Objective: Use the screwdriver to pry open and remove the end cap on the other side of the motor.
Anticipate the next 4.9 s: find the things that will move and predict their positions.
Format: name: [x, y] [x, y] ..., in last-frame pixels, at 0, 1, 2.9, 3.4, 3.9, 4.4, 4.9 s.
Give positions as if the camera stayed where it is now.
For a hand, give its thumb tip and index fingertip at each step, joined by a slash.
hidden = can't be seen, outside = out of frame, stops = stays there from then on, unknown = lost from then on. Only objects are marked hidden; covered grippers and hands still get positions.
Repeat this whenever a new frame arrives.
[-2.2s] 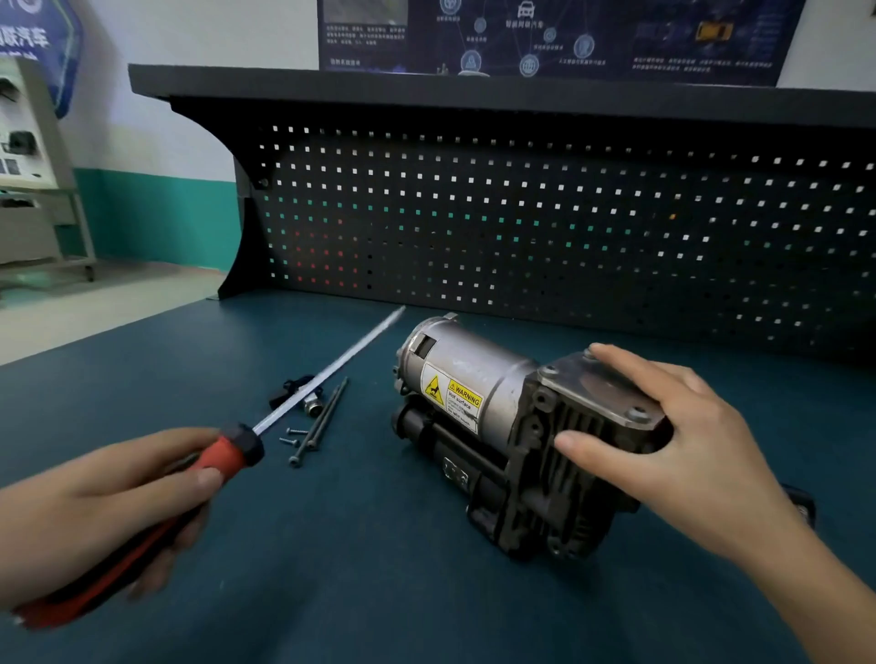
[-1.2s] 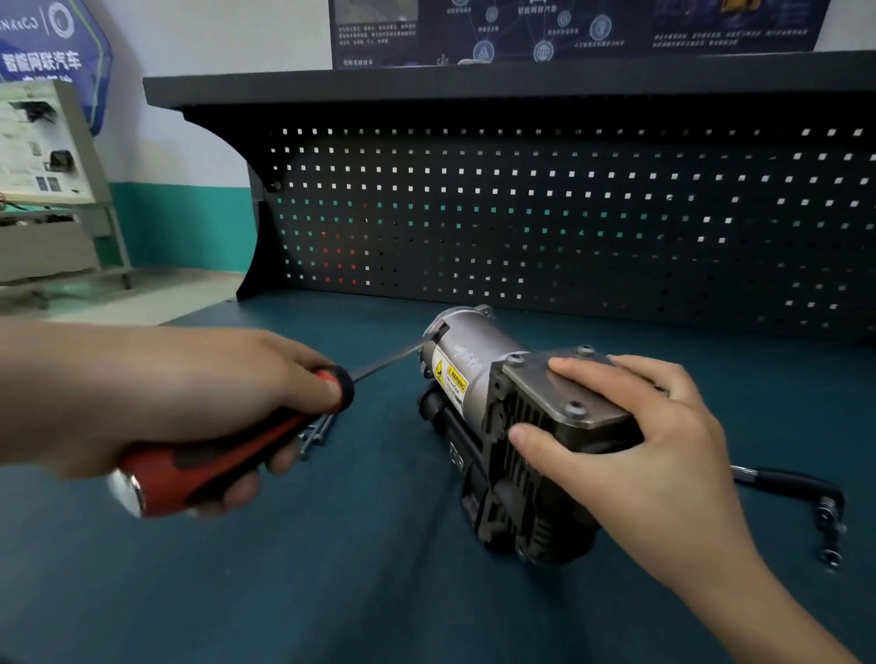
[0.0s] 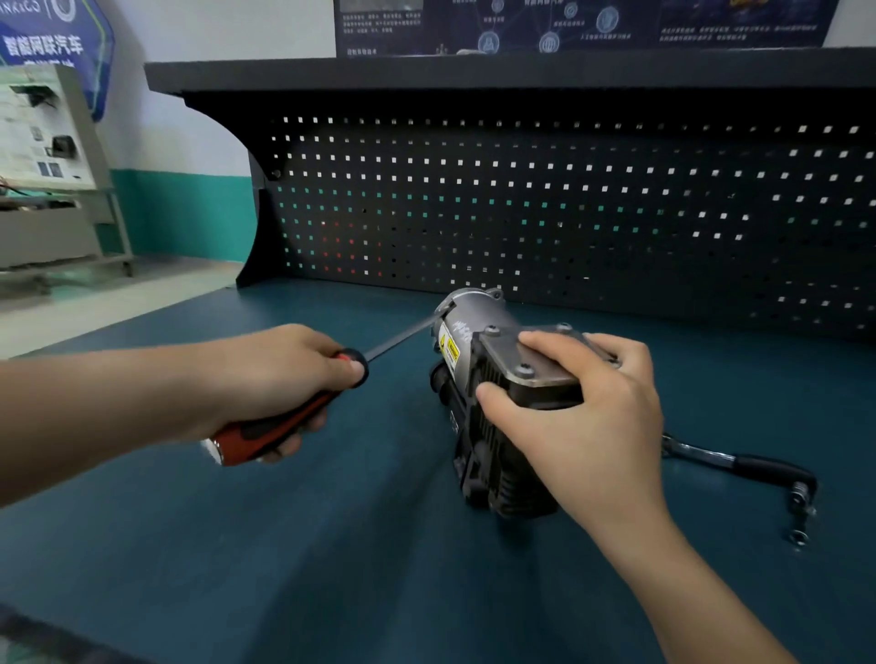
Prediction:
red and black screwdriver: [349, 368] [378, 360] hidden [494, 352] [470, 360] [417, 386] [412, 376]
silver and black compressor motor: [482, 383] [517, 390] [453, 389] [452, 395] [462, 398] [419, 399] [434, 389]
round metal motor end cap: [464, 298] [471, 299] [565, 363] [560, 371] [567, 368] [527, 381] [538, 348]
left hand: [362, 368]/[348, 389] [368, 384]/[384, 374] unknown
right hand: [488, 395]/[509, 332] [553, 368]/[583, 329] [352, 478]/[367, 425] [333, 465]/[348, 410] [383, 476]/[383, 440] [424, 325]/[429, 326] [368, 347]/[342, 347]

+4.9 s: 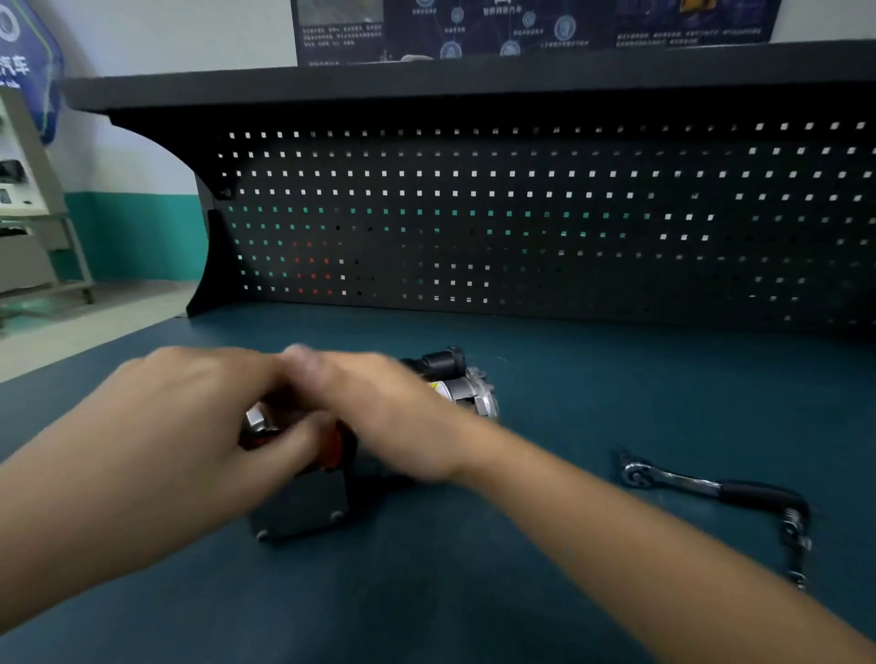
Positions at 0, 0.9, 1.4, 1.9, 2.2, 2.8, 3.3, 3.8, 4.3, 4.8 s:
red and black screwdriver: [330, 445] [508, 454] [588, 458] [650, 415] [647, 342] [606, 501] [592, 510] [624, 485] [603, 498] [608, 502]
silver and black compressor motor: [359, 459] [392, 463] [420, 465] [426, 472] [423, 458] [434, 461] [434, 466] [426, 453] [425, 450] [427, 458]
round metal motor end cap: [485, 397] [488, 387] [481, 374] [480, 374] stops
left hand: [323, 462]/[327, 436] [337, 396]/[332, 416] [363, 430]/[360, 388] [405, 470]/[436, 404] [407, 470]/[450, 392] [435, 455]/[449, 410] [436, 455]/[441, 418] [400, 469]/[445, 391] [405, 468]/[448, 391] [410, 461]/[452, 389]

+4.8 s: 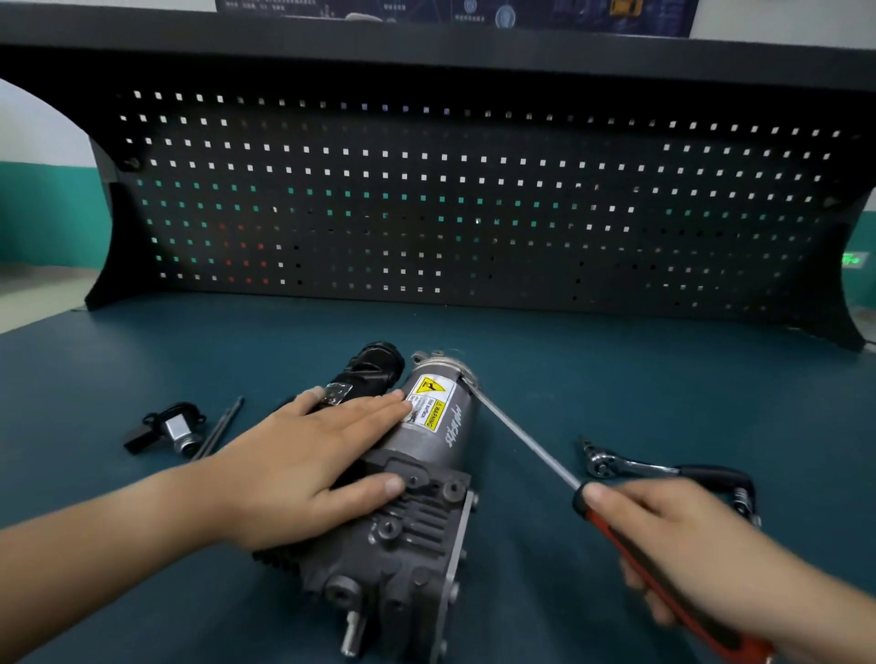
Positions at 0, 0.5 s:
silver and black compressor motor: [397, 472] [430, 498]
round metal motor end cap: [448, 366] [420, 375]
left hand: [381, 481]/[421, 390] [382, 448]/[380, 397]

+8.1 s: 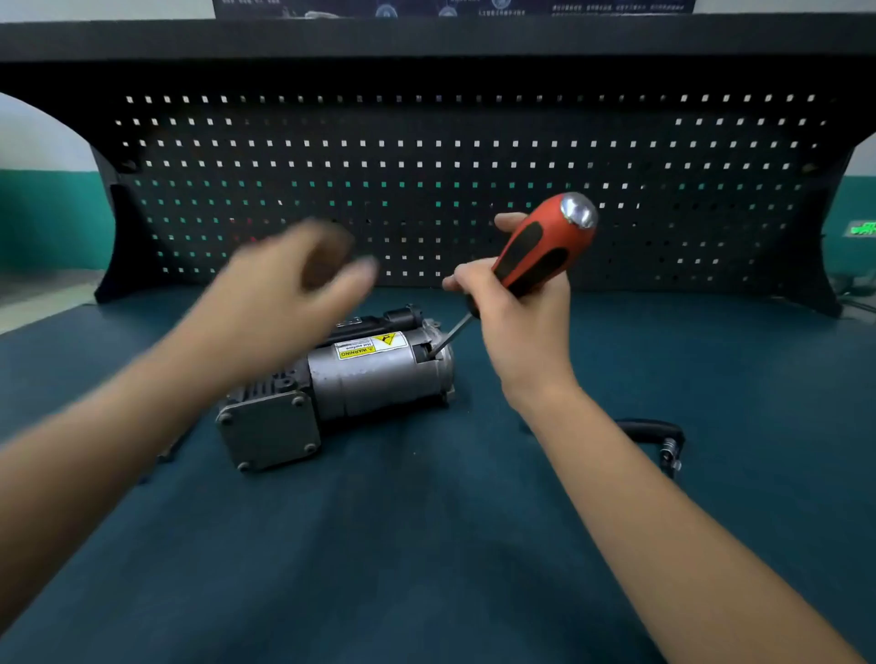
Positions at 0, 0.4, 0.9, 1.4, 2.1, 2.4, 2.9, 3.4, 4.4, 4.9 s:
red and black screwdriver: [490, 290] [488, 286] [519, 257] [573, 264] [597, 257] [594, 248] [432, 482] [382, 505] stops
silver and black compressor motor: [328, 387] [334, 378] [337, 378] [333, 377] [332, 376] [330, 373] stops
round metal motor end cap: [443, 360] [445, 359] [446, 361] [449, 364] [443, 366] [443, 366] [443, 366] [440, 367] [442, 364] [484, 326]
left hand: [393, 273]/[367, 267] [338, 414]/[287, 384] [333, 399]/[291, 392] [319, 395]/[281, 373] [318, 394]/[281, 363] [313, 390]/[282, 353] [306, 387]/[286, 341] [304, 386]/[289, 349] [307, 383]/[287, 345] [311, 379]/[289, 350]
right hand: [457, 266]/[485, 241] [481, 189]/[515, 204] [526, 170]/[550, 197] [602, 203]/[608, 220] [624, 181]/[639, 200] [632, 98]/[625, 152] [333, 558]/[330, 554] [408, 351]/[426, 328] [426, 356]/[424, 330] [494, 288]/[461, 301]

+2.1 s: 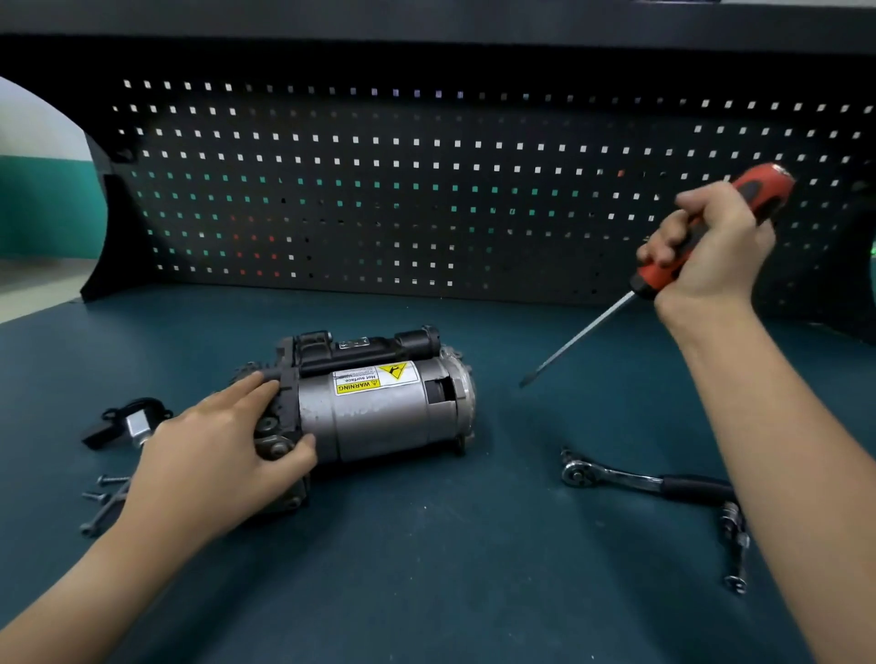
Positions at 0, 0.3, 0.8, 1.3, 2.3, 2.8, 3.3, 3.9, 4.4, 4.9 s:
red and black screwdriver: [649, 281] [666, 276] [447, 553] [385, 583] stops
silver and black compressor motor: [331, 411] [329, 407] [323, 406] [322, 401] [324, 403] [327, 403] [429, 382] stops
round metal motor end cap: [463, 398] [463, 398] [463, 398] [458, 401] [460, 398] [519, 364] [530, 346] [207, 492] outside outside
left hand: [313, 436]/[272, 389] [307, 429]/[274, 377] [298, 426]/[279, 363] [296, 424]/[282, 373] [300, 422]/[280, 368] [306, 417]/[282, 374] [429, 345]/[413, 374] [205, 449]/[234, 463] outside outside
right hand: [695, 193]/[717, 217] [755, 82]/[742, 155] outside/[318, 662] [421, 380]/[441, 350] [441, 385]/[438, 353] [532, 316]/[486, 326] [557, 282]/[498, 288] [344, 398]/[300, 421] [320, 609]/[306, 562] outside/[331, 633]

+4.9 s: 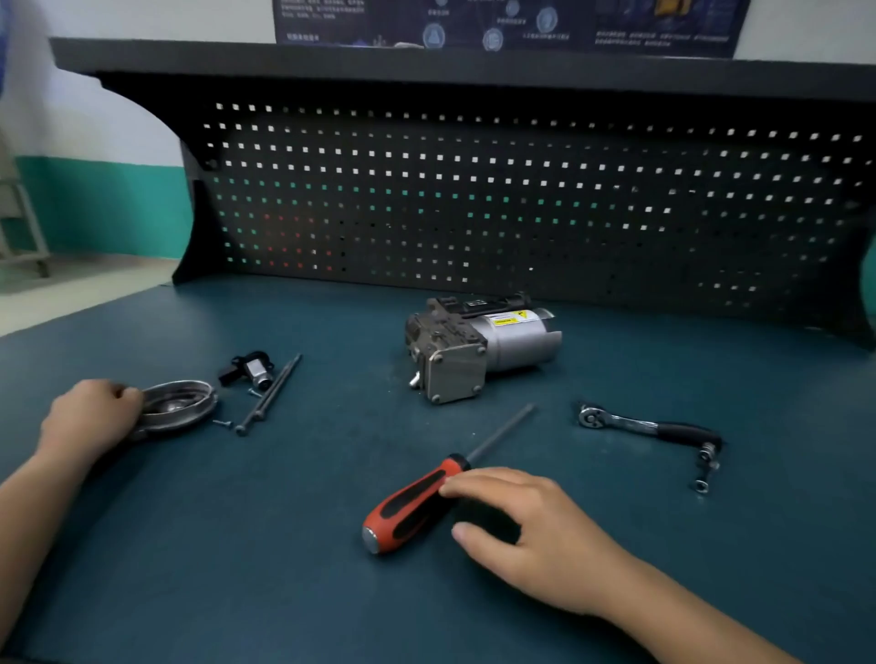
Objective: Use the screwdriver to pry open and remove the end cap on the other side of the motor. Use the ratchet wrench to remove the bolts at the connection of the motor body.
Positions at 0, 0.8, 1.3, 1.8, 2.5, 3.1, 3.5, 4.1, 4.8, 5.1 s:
red and black screwdriver: [450, 471] [453, 468] [460, 468] [661, 437] [790, 447] [782, 442] stops
silver and black compressor motor: [479, 345] [479, 345] [479, 345] [479, 345] [482, 347] [503, 360] [497, 361] [474, 366] [406, 418] [418, 412]
round metal motor end cap: [174, 407] [195, 394] stops
left hand: [119, 395]/[128, 419] [196, 413]/[192, 394] [216, 424]/[229, 416] [413, 387]/[411, 347] [445, 373]/[423, 342] [426, 328]/[434, 323] [454, 320]/[444, 307] [383, 321]/[395, 323] [390, 364]/[401, 349] [397, 421]/[366, 371]
right hand: [449, 523]/[425, 483] [390, 568]/[396, 476] [381, 578]/[414, 502] [708, 535]/[719, 496] [775, 474]/[772, 443] [590, 413]/[595, 370] [515, 383]/[541, 338] [502, 363]/[505, 346] [490, 390]/[498, 348] [489, 411]/[503, 371]

